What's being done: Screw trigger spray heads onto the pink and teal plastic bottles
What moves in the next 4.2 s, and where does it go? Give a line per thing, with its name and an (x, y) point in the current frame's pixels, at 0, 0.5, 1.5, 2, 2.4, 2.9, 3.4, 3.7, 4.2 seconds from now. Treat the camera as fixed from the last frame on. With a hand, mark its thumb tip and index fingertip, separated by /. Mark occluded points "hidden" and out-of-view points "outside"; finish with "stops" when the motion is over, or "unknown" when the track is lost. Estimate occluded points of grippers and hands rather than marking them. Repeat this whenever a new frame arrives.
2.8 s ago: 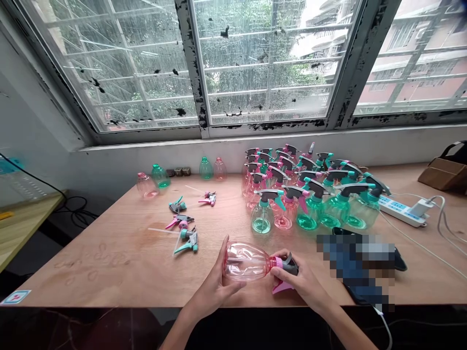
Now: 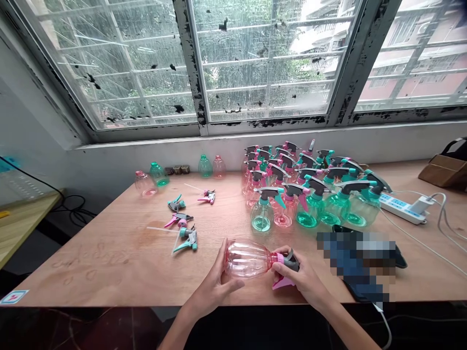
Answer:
right hand: (274, 264)/(275, 260) (273, 264)/(274, 260) (272, 260)/(272, 257) (272, 261)/(271, 258) (272, 261)/(271, 258) (272, 260)/(273, 257) (272, 263)/(273, 261) (271, 267)/(271, 269) (277, 267)/(275, 275)

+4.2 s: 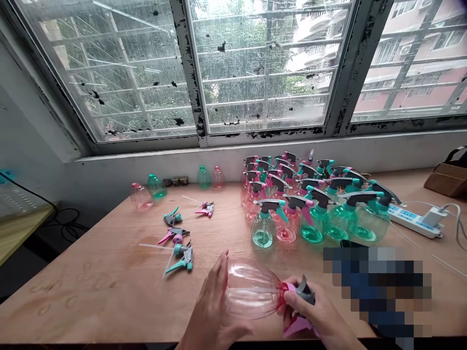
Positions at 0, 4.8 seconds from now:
pink plastic bottle: (252, 290) (232, 179)
pink and grey trigger spray head: (301, 297) (234, 163)
left hand: (245, 318)/(228, 259) (173, 162)/(162, 155)

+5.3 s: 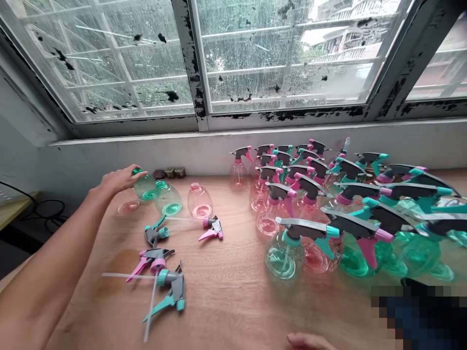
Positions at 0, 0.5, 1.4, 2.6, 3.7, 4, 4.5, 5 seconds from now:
teal plastic bottle: (145, 186) (144, 211) outside outside (251, 325) (265, 325) (266, 348) outside
pink plastic bottle: (125, 199) (108, 235) (102, 235) stops
teal and grey trigger spray head: (172, 291) (172, 291) outside outside outside outside outside outside
left hand: (146, 174)/(141, 171) (149, 205)/(133, 199) outside outside outside/(223, 295) outside/(235, 298) outside/(231, 301) outside/(232, 309)

